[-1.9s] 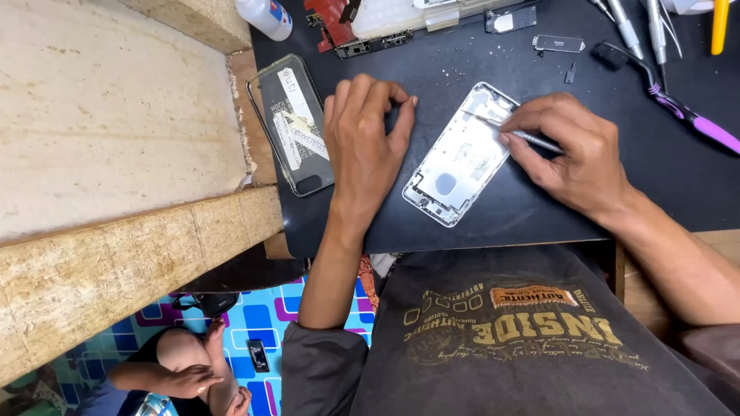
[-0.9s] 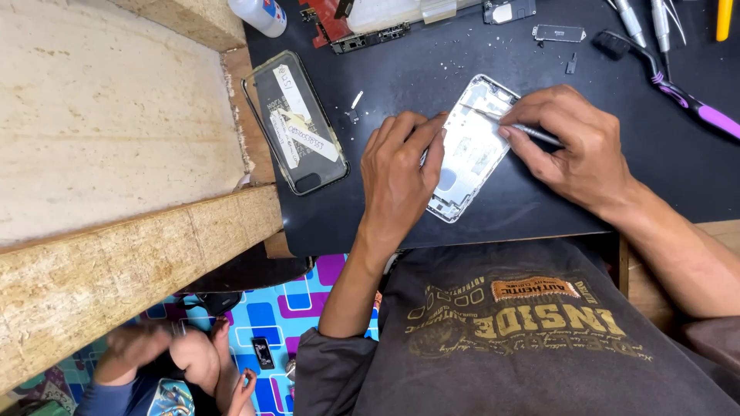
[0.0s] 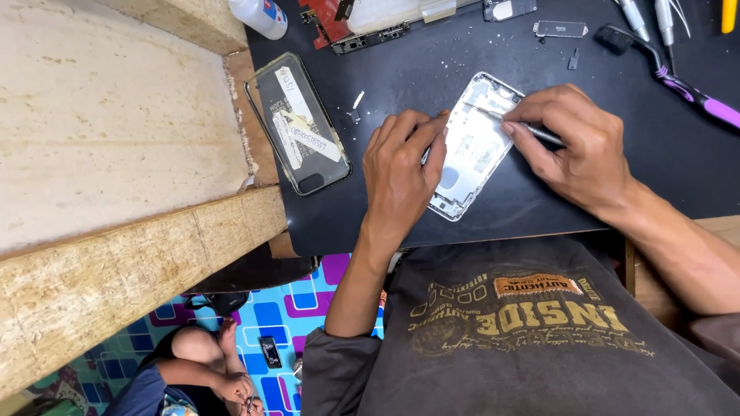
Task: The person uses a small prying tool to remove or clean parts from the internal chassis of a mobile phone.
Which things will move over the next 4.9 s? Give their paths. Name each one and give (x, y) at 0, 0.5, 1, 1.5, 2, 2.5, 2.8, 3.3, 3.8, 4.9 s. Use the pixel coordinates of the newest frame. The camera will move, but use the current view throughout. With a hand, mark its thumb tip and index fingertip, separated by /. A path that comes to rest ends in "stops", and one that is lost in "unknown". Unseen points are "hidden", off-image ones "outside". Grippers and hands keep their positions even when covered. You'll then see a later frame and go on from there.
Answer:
left hand: (442, 132)/(445, 119) (442, 132)/(445, 117) (442, 136)/(449, 117) (440, 135)/(445, 118) (440, 135)/(444, 118) (436, 133)/(439, 116) (439, 130)/(439, 108) (440, 129)/(442, 112) (441, 130)/(441, 108) (392, 91)/(392, 76)

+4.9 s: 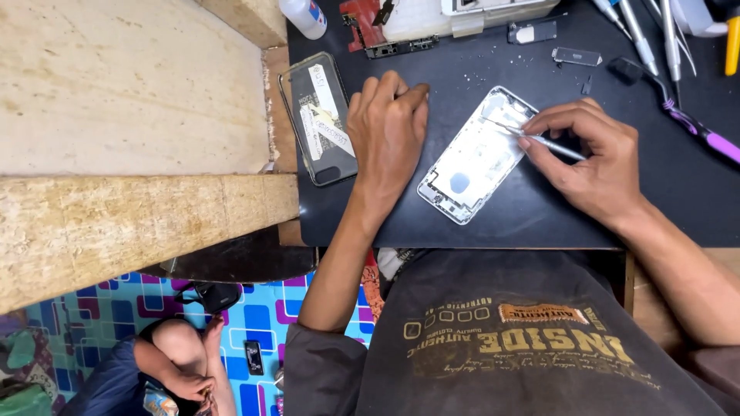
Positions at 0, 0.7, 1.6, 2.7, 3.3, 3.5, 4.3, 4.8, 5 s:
silver precision screwdriver: (540, 141) (541, 138) (547, 136) (554, 137) stops
left hand: (421, 97)/(424, 84) (424, 101)/(428, 86) (418, 100)/(422, 92) (473, 118)/(475, 107) (485, 120)/(485, 110) (487, 117)/(484, 113) (480, 114)/(476, 113) (420, 91)/(418, 88) (421, 91)/(421, 87)
right hand: (523, 142)/(532, 133) (524, 139)/(534, 130) (531, 132)/(538, 125) stops

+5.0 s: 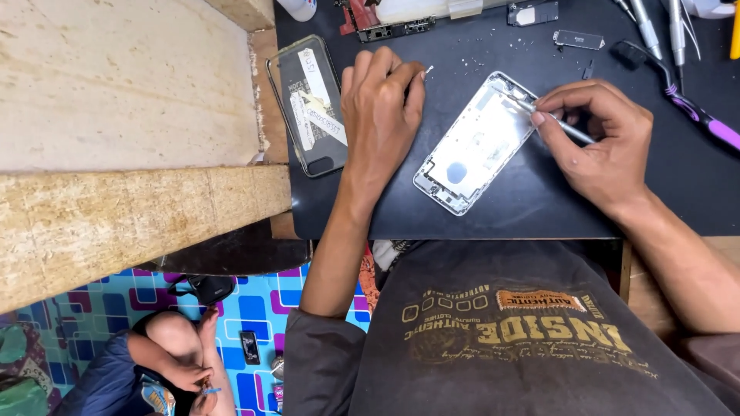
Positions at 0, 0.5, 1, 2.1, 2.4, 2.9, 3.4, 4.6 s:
silver precision screwdriver: (560, 124) (541, 139) (539, 152) (530, 145) (531, 142) (530, 142) (529, 134) (532, 132)
silver phone chassis: (478, 143) (488, 142) (483, 143) (492, 135) stops
left hand: (420, 75)/(420, 71) (456, 135)/(459, 121) (445, 150)/(445, 136) (454, 145)/(453, 134) (455, 145)/(454, 134) (453, 144)/(458, 129) stops
right hand: (538, 116)/(546, 111) (527, 138)/(532, 133) (525, 150)/(527, 144) (514, 143)/(517, 138) (514, 142)/(516, 137) (513, 139)/(518, 132) (516, 137)/(519, 127) (520, 131)/(515, 119)

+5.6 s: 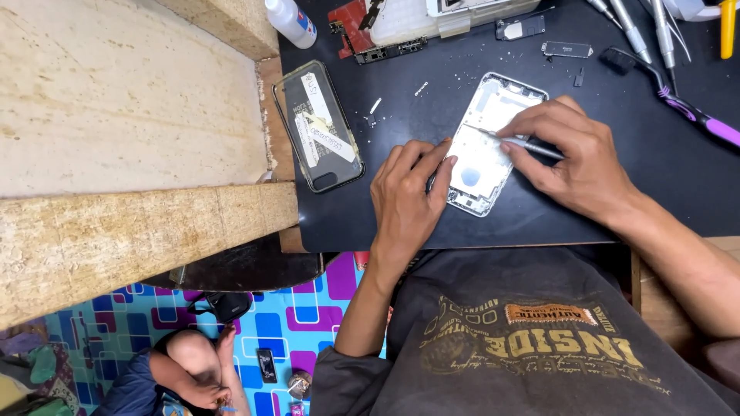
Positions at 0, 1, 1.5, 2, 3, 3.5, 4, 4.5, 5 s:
silver precision screwdriver: (523, 143) (526, 143) (527, 137) (512, 169) (516, 165) stops
left hand: (446, 159)/(448, 141) (411, 112)/(410, 98) (407, 116)/(408, 94) (430, 169)/(435, 153) (437, 172)/(444, 158) stops
right hand: (508, 149)/(505, 134) (508, 149)/(511, 138) (513, 140)/(516, 132) (495, 169)/(492, 163) (498, 166)/(498, 159) (498, 166)/(498, 158) (499, 162)/(492, 154) stops

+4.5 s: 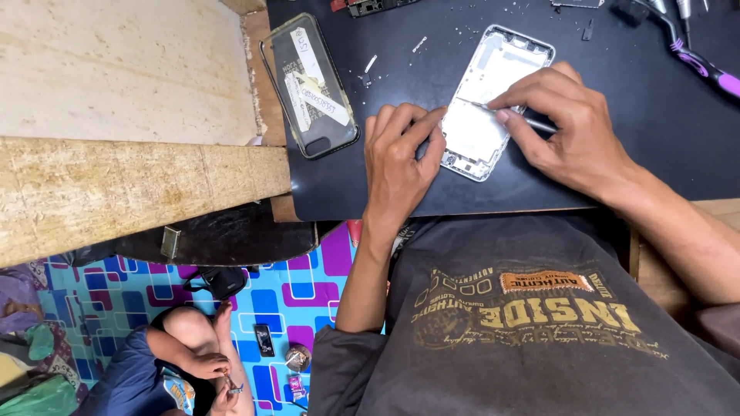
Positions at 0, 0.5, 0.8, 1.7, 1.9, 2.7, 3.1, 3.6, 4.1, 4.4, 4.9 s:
silver precision screwdriver: (517, 117) (517, 115) (519, 118) (528, 105) (536, 107) (533, 104) (541, 88) stops
left hand: (437, 128)/(446, 108) (438, 127)/(446, 108) (437, 127)/(447, 109) (458, 97)/(460, 87) (418, 82)/(418, 77) (401, 75)/(406, 53) (461, 93)/(462, 79) (475, 93)/(475, 77) (474, 94)/(473, 83) (472, 91)/(470, 78) (457, 85)/(456, 74)
right hand: (500, 123)/(497, 106) (505, 122)/(503, 104) (506, 117)/(505, 98) (514, 112)/(518, 96) (514, 110)/(517, 93) (514, 106)/(519, 91) (525, 91)/(535, 76) stops

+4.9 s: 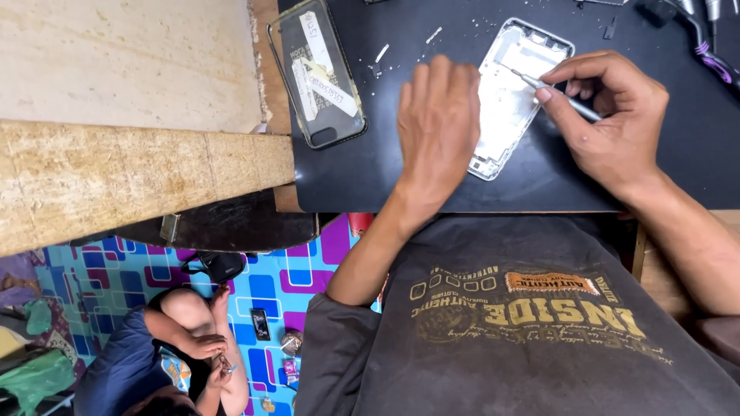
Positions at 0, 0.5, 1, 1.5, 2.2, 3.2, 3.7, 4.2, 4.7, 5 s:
silver precision screwdriver: (553, 91) (552, 93) (552, 91) (548, 91) (544, 105) (513, 140) stops
left hand: (468, 87)/(468, 75) (409, 55)/(409, 50) (420, 57)/(427, 45) (434, 72)/(421, 42) (438, 145)/(438, 126) (439, 148)/(441, 132) stops
right hand: (541, 95)/(556, 82) (541, 96)/(553, 82) (540, 92)/(552, 83) (531, 89)/(533, 83) (524, 103)/(527, 97) (502, 145)/(503, 135) (500, 146)/(501, 136) (501, 145)/(497, 131) (499, 143)/(506, 116) (500, 141)/(498, 133)

